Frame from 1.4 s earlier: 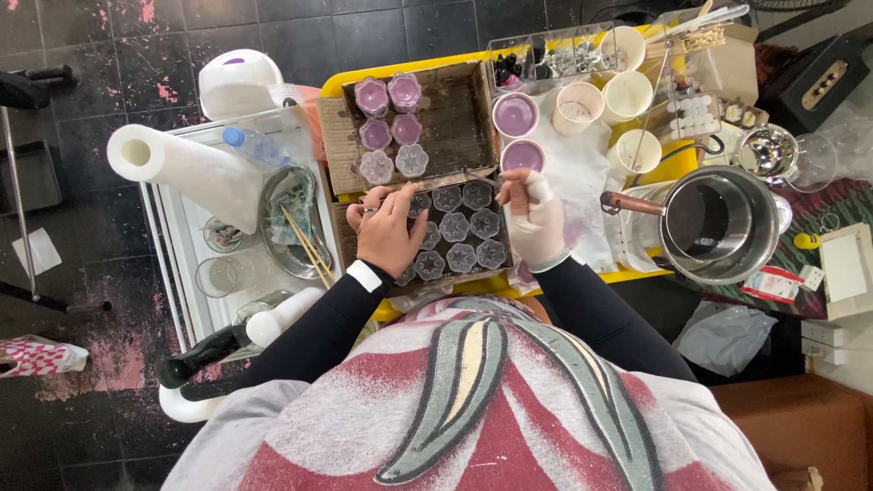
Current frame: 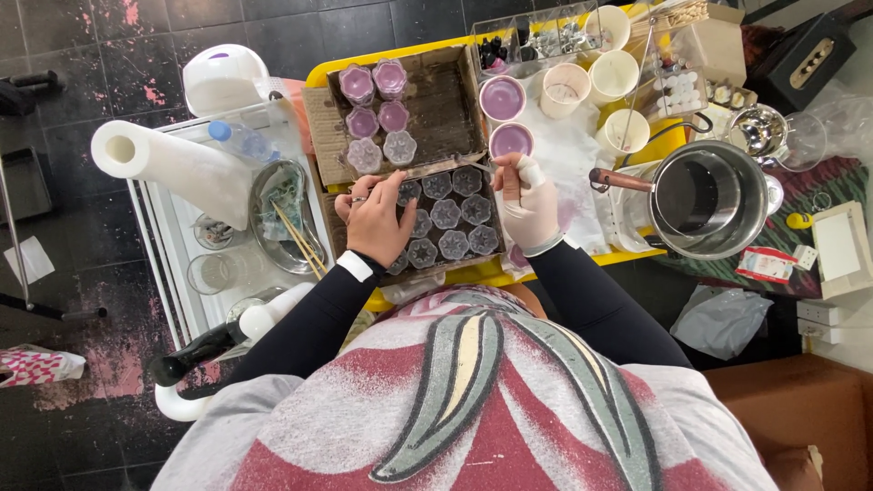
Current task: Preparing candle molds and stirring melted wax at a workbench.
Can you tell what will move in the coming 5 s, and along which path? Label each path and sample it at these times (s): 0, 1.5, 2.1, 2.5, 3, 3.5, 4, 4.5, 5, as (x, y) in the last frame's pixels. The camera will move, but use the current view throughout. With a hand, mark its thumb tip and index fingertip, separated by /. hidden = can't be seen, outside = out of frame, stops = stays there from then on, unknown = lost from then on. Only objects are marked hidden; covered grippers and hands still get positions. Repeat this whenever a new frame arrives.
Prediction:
long metal spoon: (484, 168) (455, 169) (449, 175) (484, 158) (688, 181) (768, 216) (742, 198) stops
left hand: (412, 203)/(401, 173) (412, 206)/(399, 175) (413, 204)/(398, 174) (413, 204)/(400, 174) (421, 199)/(401, 169) (569, 216)/(558, 184) (581, 231)/(551, 196) (543, 263)/(510, 229) (548, 264)/(516, 236)
right hand: (502, 170)/(499, 162) (473, 175)/(466, 173) (466, 180)/(458, 177) (506, 160)/(503, 141) (835, 190)/(786, 169) (853, 197)/(838, 179) (794, 180)/(780, 168) (801, 167)/(783, 158) (789, 173)/(776, 159)

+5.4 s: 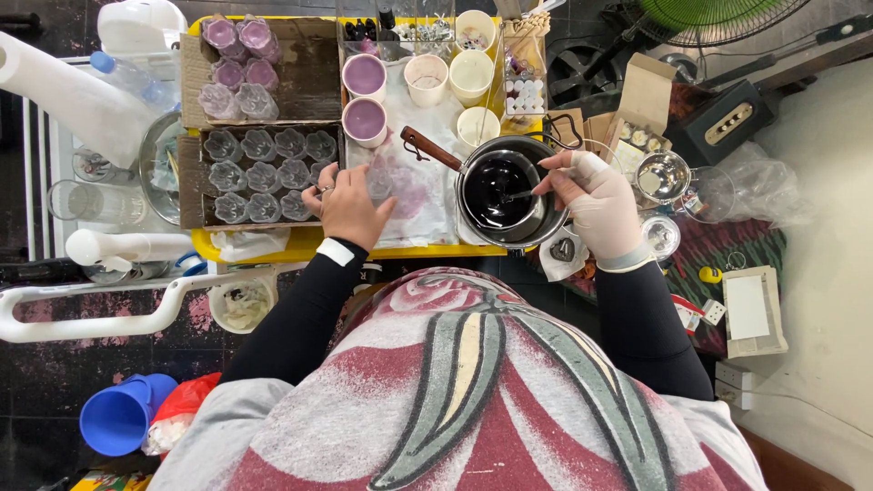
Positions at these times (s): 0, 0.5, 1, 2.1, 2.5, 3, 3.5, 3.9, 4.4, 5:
clear flower-shaped mold: (378, 184) (375, 191) (296, 93) (294, 106) stops
clear flower-shaped mold: (255, 101) (255, 101) hidden (259, 102) (259, 96) (311, 85) (330, 106) stops
clear pink-tinged flower mold: (217, 100) (217, 100) (217, 100) (217, 100) (217, 100) (217, 100) (217, 100) (226, 105) (213, 101) (321, 67)
left hand: (393, 203)/(362, 167) (381, 204)/(374, 170) (312, 114)/(281, 64) (272, 123)/(239, 97) (272, 117)/(238, 86) (319, 106)/(304, 72) (340, 122)/(316, 100) (246, 119)/(207, 78) (229, 113)/(197, 75) (330, 79)/(319, 42)
right hand: (553, 175)/(543, 164) (569, 169)/(560, 159) (575, 177)/(567, 169) (570, 179)/(561, 171) (573, 180)/(565, 171) (574, 188)/(568, 179) (548, 191)/(543, 173) (555, 190)/(548, 173) (564, 188)/(557, 175) (569, 196)/(561, 185)

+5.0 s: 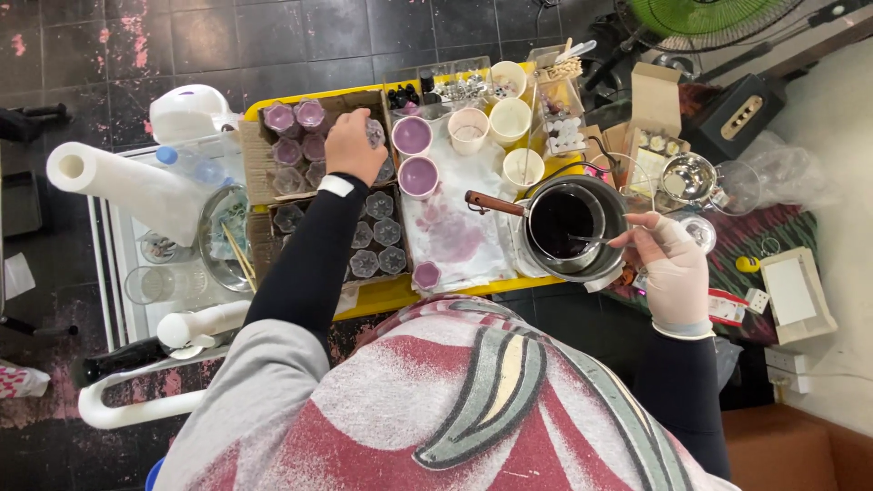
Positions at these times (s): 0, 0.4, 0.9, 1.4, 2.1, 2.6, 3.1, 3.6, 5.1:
long metal spoon: (595, 240) (595, 242) (593, 234) (614, 228) (609, 236) (613, 238) (610, 235) (625, 234) (625, 229)
small mold with purple wax: (426, 276) (426, 276) (426, 276) (426, 276) (426, 276) (424, 267) (444, 259) (511, 258) (517, 260)
left hand: (380, 141)/(368, 110) (387, 147)/(367, 110) (419, 212)/(413, 179) (440, 250)/(429, 222) (431, 296)/(421, 249) (439, 285)/(426, 259) (422, 268)/(445, 242) (479, 251)/(521, 232) (496, 235)/(527, 240)
right hand: (639, 229)/(629, 218) (641, 232)/(628, 222) (634, 225)/(624, 207) (689, 237)/(681, 217) (673, 242)/(670, 224) (711, 248)/(679, 224) (678, 236)/(680, 215) (716, 237)/(695, 222) (720, 228)/(687, 214)

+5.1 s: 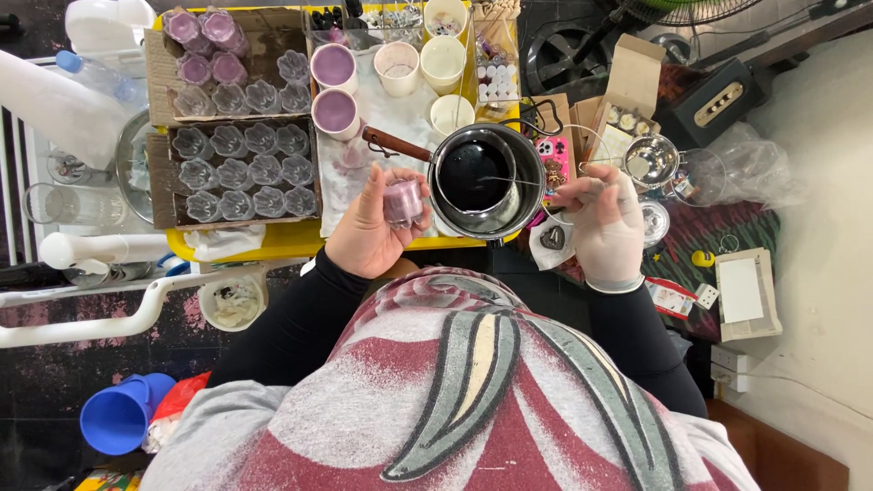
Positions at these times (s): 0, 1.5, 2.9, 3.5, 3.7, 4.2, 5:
long metal spoon: (525, 183) (510, 180) (515, 163) (514, 171) (520, 176) (505, 177) (525, 159)
small mold with purple wax: (402, 202) (407, 158) (460, 131) (466, 134) (468, 136) (476, 136) (468, 131)
left hand: (368, 167)/(414, 181) (374, 110)/(418, 124) (481, 122)/(479, 110) (488, 130)/(484, 115) (496, 133)/(490, 114) (502, 136)/(496, 116) (491, 127)/(489, 111)
right hand: (617, 188)/(591, 172) (570, 202)/(550, 193) (555, 239)/(558, 218) (555, 246)/(554, 224) (561, 249)/(559, 228) (549, 248)/(547, 223) (579, 242)/(572, 217)

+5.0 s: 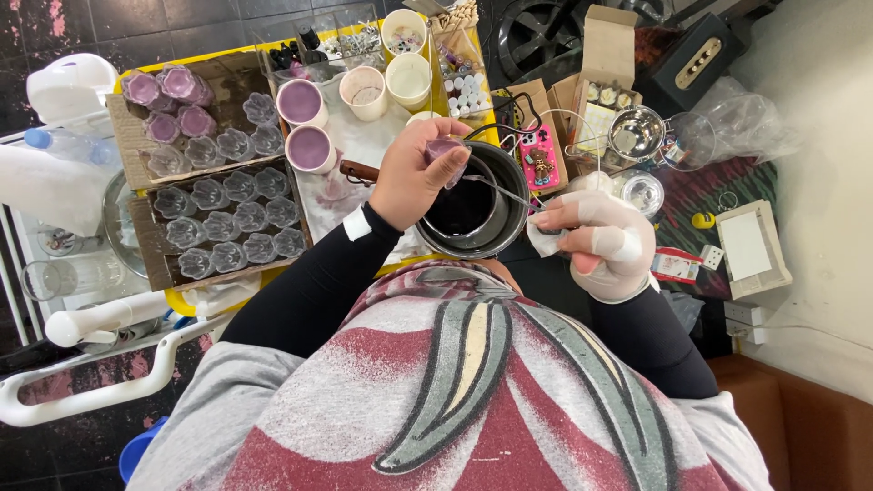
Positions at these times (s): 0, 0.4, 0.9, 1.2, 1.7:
long metal spoon: (505, 192) (499, 203) (507, 200) (493, 202) (494, 209)
right hand: (570, 274)/(560, 240) (553, 272)/(550, 245) (571, 279)/(564, 250) (549, 271)/(547, 244) (547, 277)/(545, 246)

